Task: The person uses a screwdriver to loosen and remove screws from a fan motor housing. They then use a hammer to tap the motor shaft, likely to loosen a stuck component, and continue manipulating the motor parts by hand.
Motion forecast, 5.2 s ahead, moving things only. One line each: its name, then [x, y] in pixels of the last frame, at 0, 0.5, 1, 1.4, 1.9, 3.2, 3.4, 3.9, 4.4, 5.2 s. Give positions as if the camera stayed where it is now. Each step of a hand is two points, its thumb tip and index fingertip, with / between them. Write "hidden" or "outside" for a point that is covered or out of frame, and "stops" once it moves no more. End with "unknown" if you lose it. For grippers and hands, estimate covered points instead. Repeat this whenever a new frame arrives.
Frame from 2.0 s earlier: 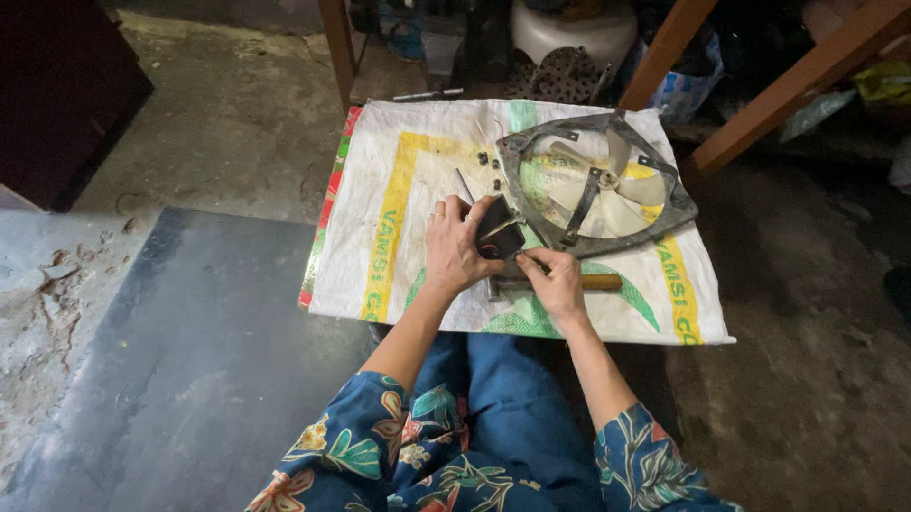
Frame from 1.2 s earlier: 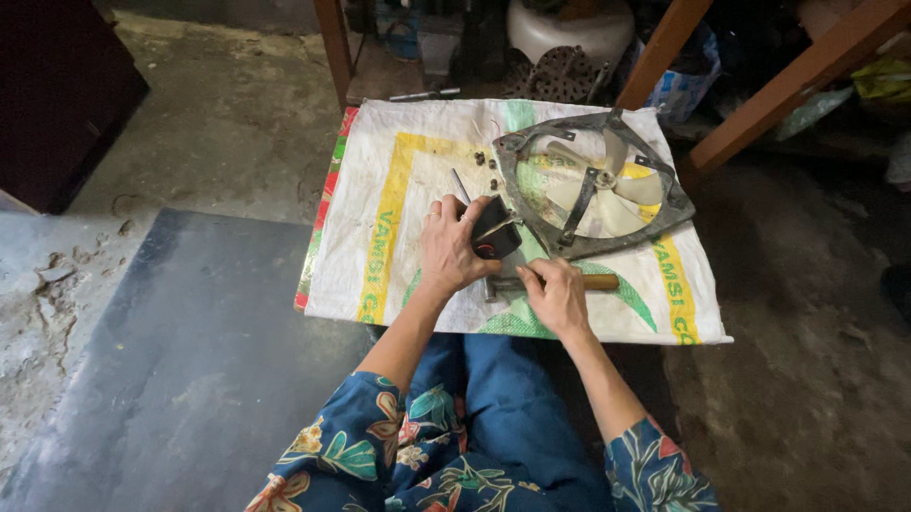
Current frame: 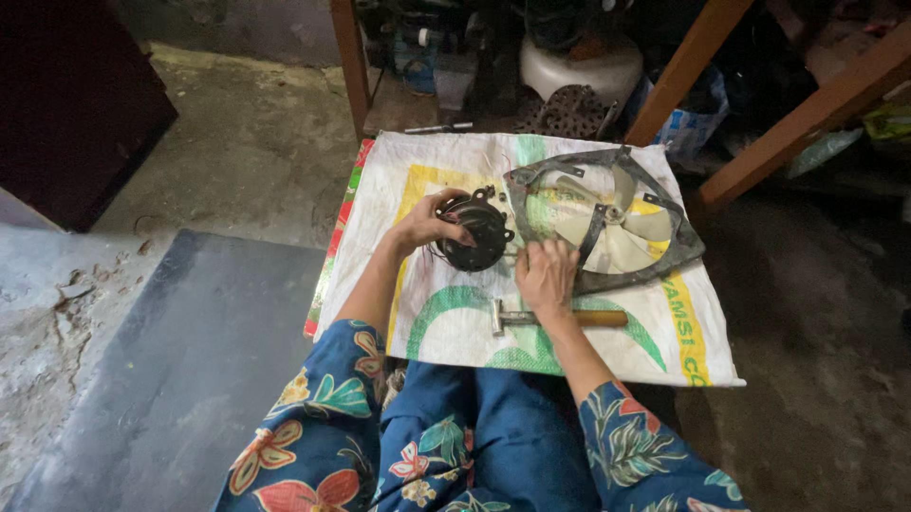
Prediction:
black fan motor: [471, 233] [461, 231] [458, 236] [448, 236] [448, 239] [469, 240] [461, 242] [461, 241] [461, 237] [458, 231]
thin metal screwdriver: hidden [509, 250] [507, 250] [507, 244] [507, 245] [513, 252] [512, 250] [523, 230] [530, 222] [481, 243]
left hand: [464, 242]/[469, 198] [451, 232]/[456, 199] [442, 229]/[446, 210] [454, 222]/[447, 197] [471, 200]/[443, 173] [510, 256]/[458, 203] [507, 266]/[421, 236] [482, 268]/[428, 231] [477, 262]/[430, 231] [472, 249]/[423, 222]
right hand: [520, 249]/[529, 258] [512, 263]/[524, 259] [509, 266]/[523, 257] [510, 264]/[522, 257] [511, 264]/[522, 257] [516, 263]/[521, 255] [522, 262]/[523, 253] [537, 250]/[540, 249] [545, 245]/[545, 246] [495, 259]/[501, 261]

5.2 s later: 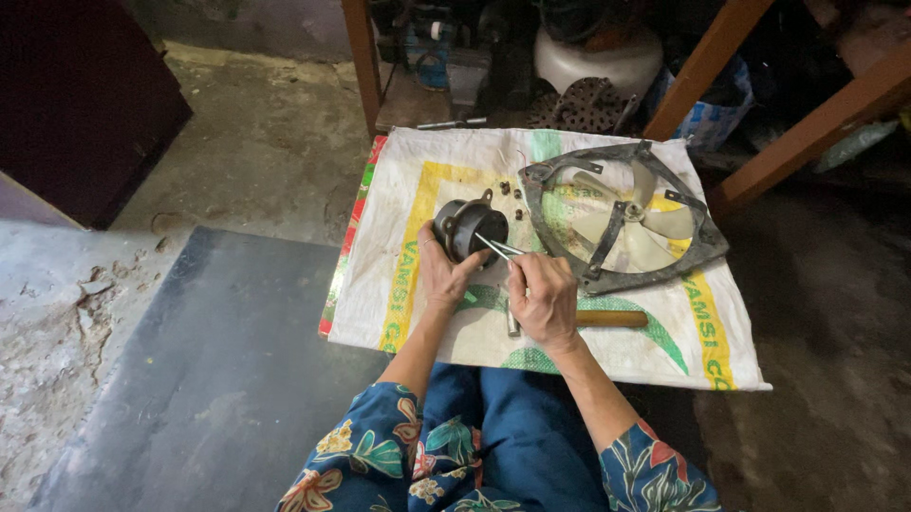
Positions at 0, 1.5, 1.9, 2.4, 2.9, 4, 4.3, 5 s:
right hand: [511, 264]/[517, 266] [518, 262]/[513, 252] [524, 257]/[514, 248] [516, 247]/[514, 254] [515, 248]/[517, 259] [508, 245]/[516, 258] [513, 248]/[510, 254] [517, 248]/[517, 259]

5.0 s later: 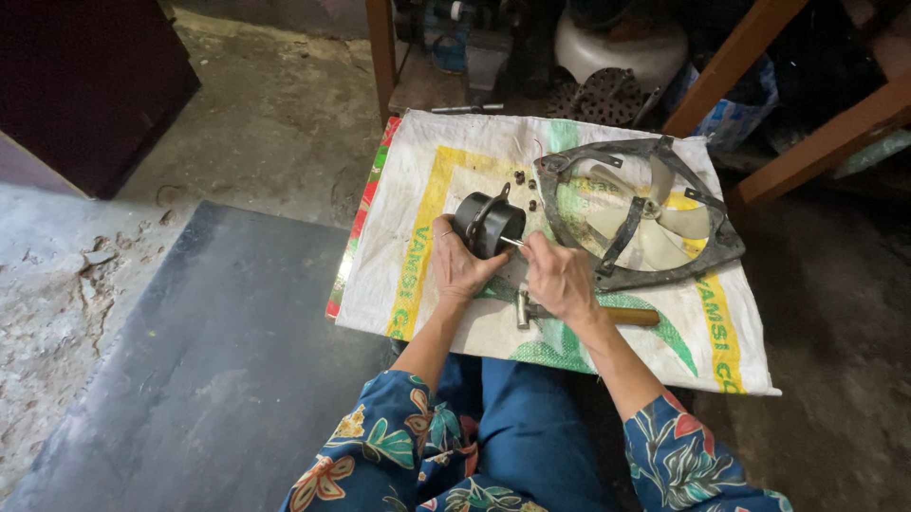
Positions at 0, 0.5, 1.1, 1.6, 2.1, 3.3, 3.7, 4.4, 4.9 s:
thin metal screwdriver: [517, 243] [518, 246] [539, 275] hidden hidden hidden hidden [496, 280] hidden
left hand: [510, 251]/[458, 222] [509, 253]/[457, 222] [475, 223]/[456, 220] [473, 225]/[454, 221] [471, 227]/[455, 226] [475, 227]/[457, 226] [474, 227]/[456, 225] [473, 226]/[456, 226] [507, 245]/[459, 234]
right hand: [533, 242]/[533, 254] [532, 248]/[532, 254] [560, 278]/[561, 278] [490, 266]/[531, 212] [490, 265]/[521, 209] [492, 264]/[522, 212] [491, 266]/[523, 209] [516, 278]/[522, 277] [511, 278]/[510, 269]

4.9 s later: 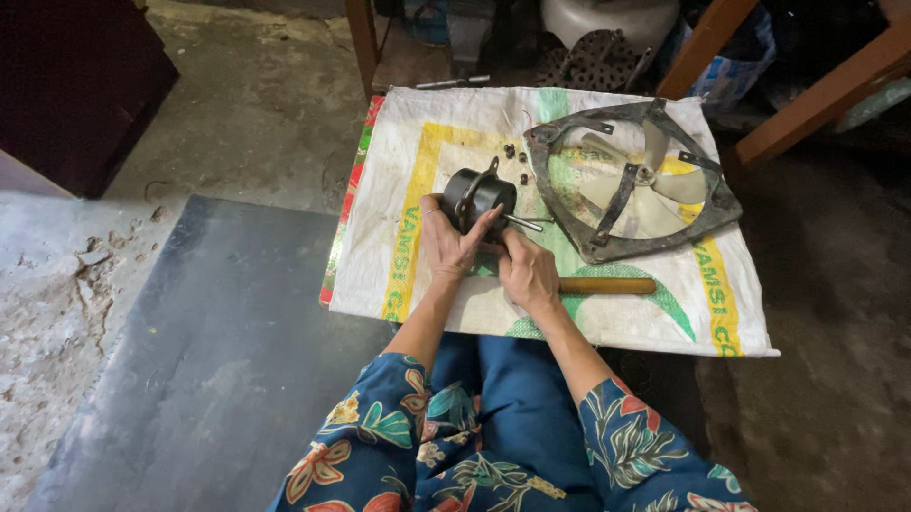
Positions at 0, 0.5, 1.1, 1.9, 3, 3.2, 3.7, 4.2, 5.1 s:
left hand: [495, 213]/[446, 205] [435, 214]/[442, 204] [441, 226]/[450, 202] [439, 214]/[451, 213] [451, 233]/[450, 222] stops

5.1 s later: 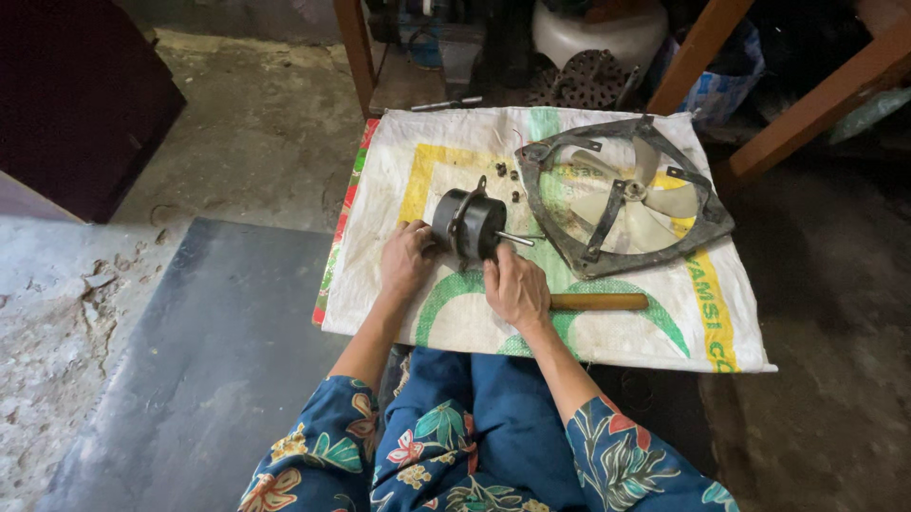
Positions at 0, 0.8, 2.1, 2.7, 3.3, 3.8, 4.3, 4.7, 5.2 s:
black fan motor: [468, 225] [469, 225] [471, 227] [469, 225] [470, 223] [470, 222] [477, 221] [480, 221] [490, 224]
long dark screw: [531, 236] [531, 236] hidden [506, 237] [505, 235] [504, 238] hidden hidden hidden
left hand: [441, 251]/[437, 241] [432, 249]/[435, 240] [439, 254]/[436, 242] [440, 249]/[434, 241] [441, 250]/[436, 240] [442, 247]/[436, 238] [431, 247]/[437, 231] [461, 268]/[442, 206] [499, 266]/[455, 201]
right hand: [489, 259]/[498, 258] [488, 258]/[498, 261] [511, 243]/[519, 232] [508, 227]/[522, 246] [506, 227]/[516, 245] [515, 233]/[511, 239] [533, 246]/[524, 241] [527, 250]/[523, 239] [526, 249]/[524, 244]

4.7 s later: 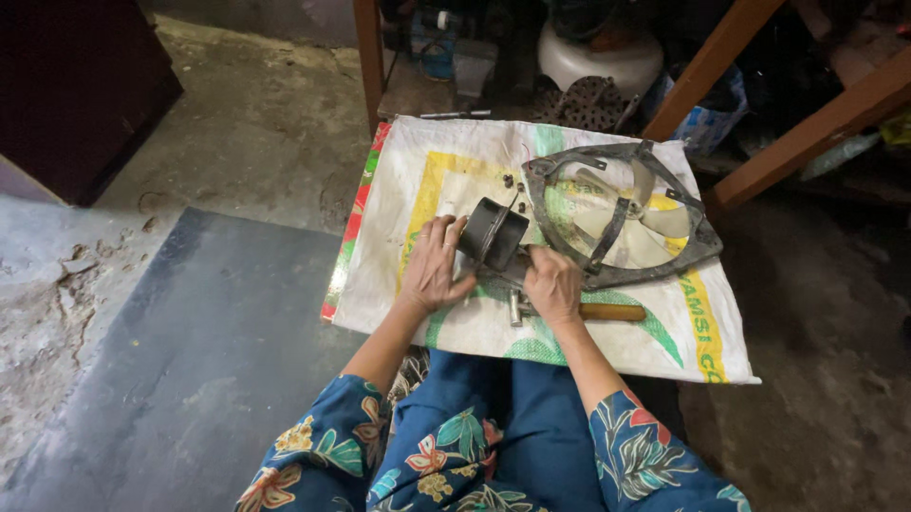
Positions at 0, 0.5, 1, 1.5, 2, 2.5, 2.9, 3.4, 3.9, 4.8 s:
left hand: [472, 276]/[459, 216] [508, 278]/[472, 212] stops

